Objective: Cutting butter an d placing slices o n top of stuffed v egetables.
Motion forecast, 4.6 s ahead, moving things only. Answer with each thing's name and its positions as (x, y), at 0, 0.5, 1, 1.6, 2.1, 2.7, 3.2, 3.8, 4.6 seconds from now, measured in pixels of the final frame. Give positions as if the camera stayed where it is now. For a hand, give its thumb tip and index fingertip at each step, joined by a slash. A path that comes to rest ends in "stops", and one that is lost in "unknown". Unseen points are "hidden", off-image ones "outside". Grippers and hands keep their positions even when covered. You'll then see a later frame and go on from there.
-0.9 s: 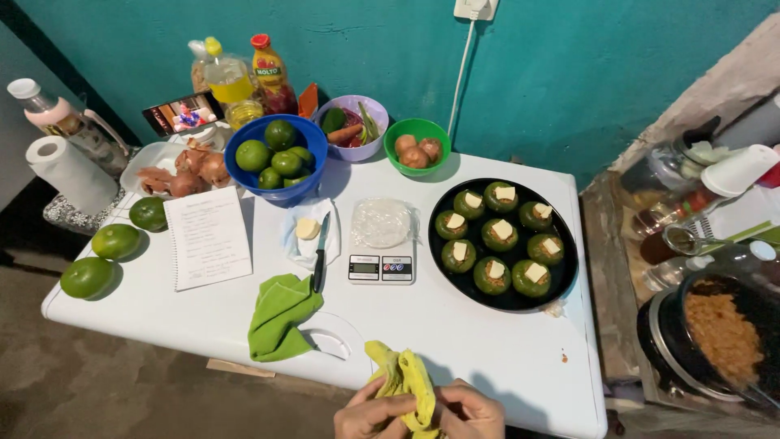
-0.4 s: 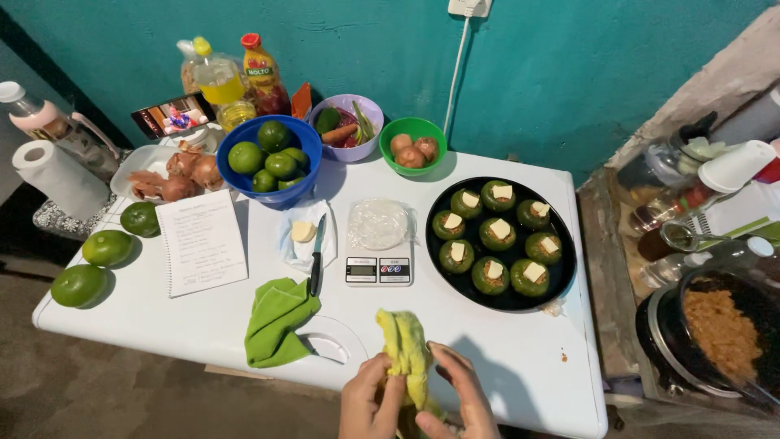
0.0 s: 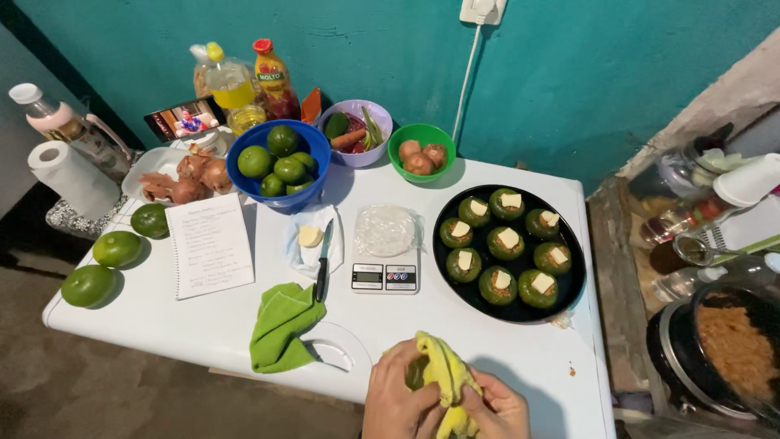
yellow cloth: (445, 380) (446, 364) (440, 376) (451, 377) (424, 364) (451, 378) (427, 388) (466, 389) (474, 354)
left hand: (446, 400)/(441, 389) (445, 389)/(449, 364) (433, 396)/(443, 378) (449, 390)/(447, 357) (408, 360)/(415, 339) (429, 398)/(430, 388) (413, 389)/(414, 377) (419, 387)/(409, 367) (409, 385)/(416, 383)
right hand: (464, 388)/(459, 368) (466, 374)/(454, 357) (458, 396)/(456, 376) (475, 384)/(461, 374) (458, 384)/(459, 356) (457, 385)/(459, 364) (428, 407)/(429, 380) (465, 386)/(479, 355) (471, 367)/(482, 333)

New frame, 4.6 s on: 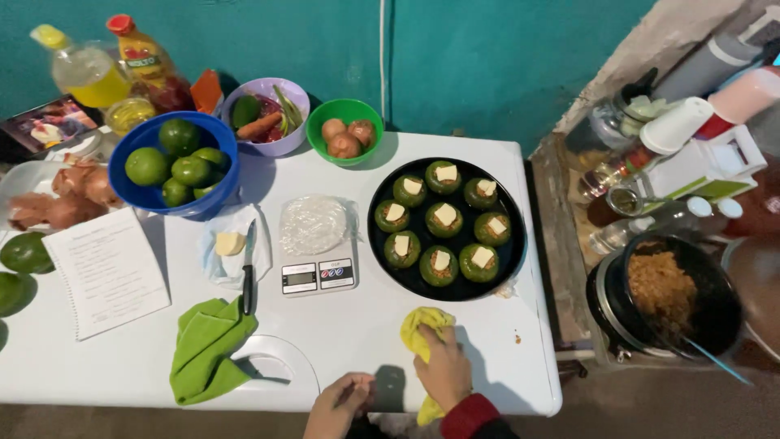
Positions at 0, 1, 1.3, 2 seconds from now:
yellow cloth: (427, 341) (567, 409) (541, 333) (522, 300)
left hand: (364, 385)/(372, 381) (393, 265)/(383, 244) (405, 282)/(402, 280) (440, 414)/(458, 418)
right hand: (425, 355)/(433, 318) (568, 408)/(591, 393) (536, 333)/(556, 313) (506, 288)/(519, 265)

